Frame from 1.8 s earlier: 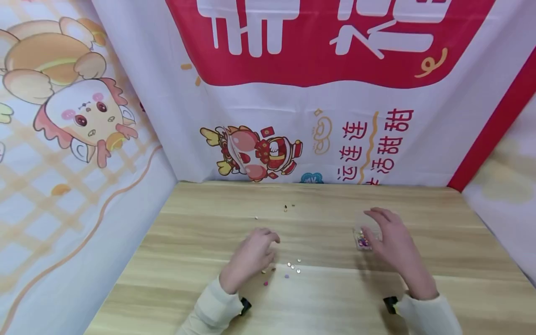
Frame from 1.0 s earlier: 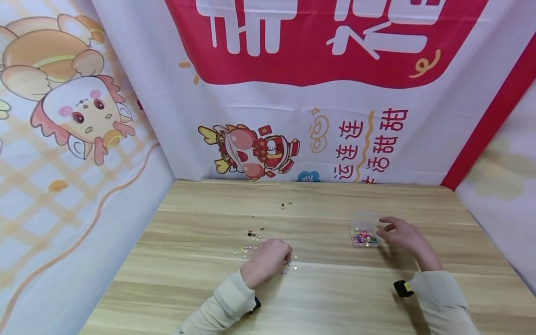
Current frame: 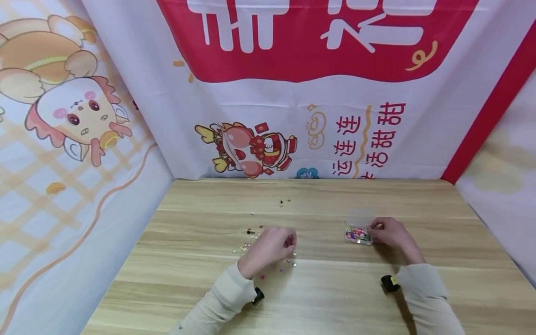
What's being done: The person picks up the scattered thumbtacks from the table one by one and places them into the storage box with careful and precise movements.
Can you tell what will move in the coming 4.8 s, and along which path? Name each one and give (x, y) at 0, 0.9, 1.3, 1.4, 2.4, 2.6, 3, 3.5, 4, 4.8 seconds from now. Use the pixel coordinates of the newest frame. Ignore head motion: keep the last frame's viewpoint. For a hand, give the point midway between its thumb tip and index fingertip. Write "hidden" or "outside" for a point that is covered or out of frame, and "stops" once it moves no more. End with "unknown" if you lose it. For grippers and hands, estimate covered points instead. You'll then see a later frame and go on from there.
small metallic thumbtack: (293, 248) (336, 234) (344, 233) (344, 233) (349, 233) (351, 233) hidden hidden hidden hidden
left hand: (290, 247) (333, 232) (339, 233) (339, 233) (343, 230) (344, 231) (348, 231) (320, 224) (294, 230) (292, 253)

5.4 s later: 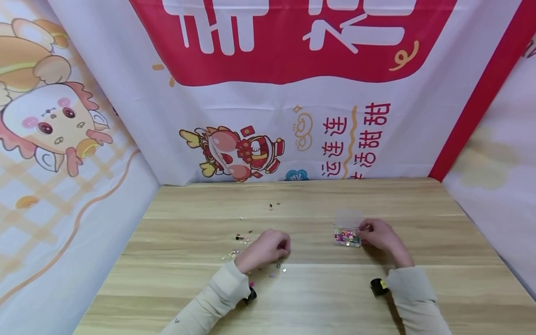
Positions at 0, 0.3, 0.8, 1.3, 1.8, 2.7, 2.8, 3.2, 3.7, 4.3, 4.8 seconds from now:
small metallic thumbtack: (286, 256) (290, 252) (298, 251) (311, 251) (322, 247) (333, 240) (335, 239) (336, 236) (338, 234) (342, 236) hidden
left hand: (283, 252) (286, 250) (294, 250) (307, 250) (317, 247) (329, 241) (330, 240) (331, 237) (332, 234) (336, 234) (321, 230)

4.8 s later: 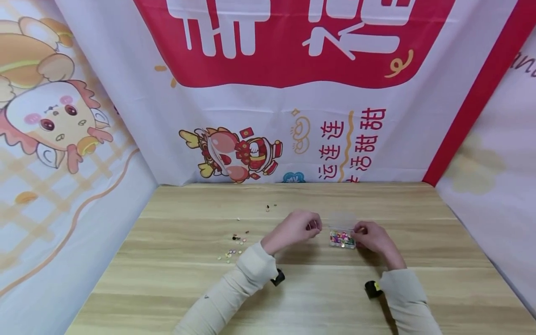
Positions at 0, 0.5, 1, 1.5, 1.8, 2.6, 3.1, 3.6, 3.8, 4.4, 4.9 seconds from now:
shiny gold thumbtack: (279, 270) (279, 270) (279, 270) (280, 270) (285, 268) (295, 261) (302, 255) (310, 249) (315, 246) (325, 241) (333, 236)
left hand: (316, 230) (289, 242) (278, 263) (275, 268) (281, 266) (291, 257) (298, 253) (306, 247) (310, 246) (321, 240) (328, 235)

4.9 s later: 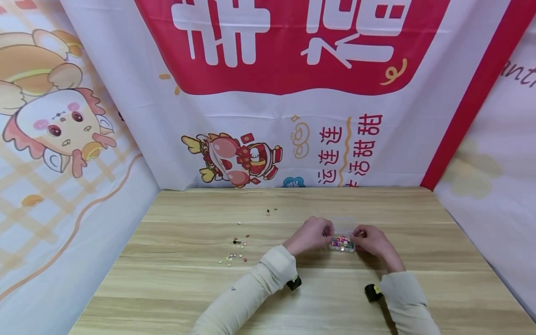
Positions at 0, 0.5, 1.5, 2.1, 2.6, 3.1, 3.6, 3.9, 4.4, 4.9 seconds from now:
shiny silver thumbtack: hidden hidden hidden (275, 269) (275, 269) (276, 270) (279, 270) (281, 266) (286, 254) (301, 244)
left hand: (328, 238) (332, 237) (311, 241) (284, 254) (273, 268) (272, 269) (275, 269) (276, 264) (283, 251) (298, 243)

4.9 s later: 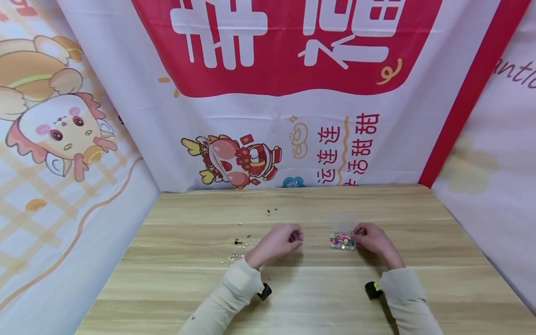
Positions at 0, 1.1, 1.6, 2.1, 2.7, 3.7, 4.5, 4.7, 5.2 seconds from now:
shiny silver thumbtack: (301, 243) (331, 237) (331, 237) (335, 238) hidden hidden hidden hidden hidden
light purple thumbtack: (270, 278) (270, 278) (270, 278) (270, 278) (270, 278) (270, 278) (272, 276) (276, 275) (285, 269)
left hand: (299, 242) (326, 236) (326, 236) (331, 237) (326, 234) (271, 265) (268, 275) (271, 272) (281, 267)

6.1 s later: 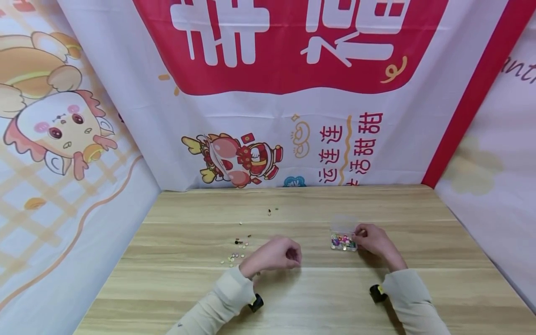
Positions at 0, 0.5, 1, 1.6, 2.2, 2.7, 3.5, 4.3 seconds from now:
light purple thumbtack: (299, 264) (309, 256) (319, 248) (332, 240) (344, 239) (340, 240) hidden hidden
left hand: (295, 264) (305, 255) (315, 247) (328, 240) (338, 237) (336, 232) (298, 229) (259, 266)

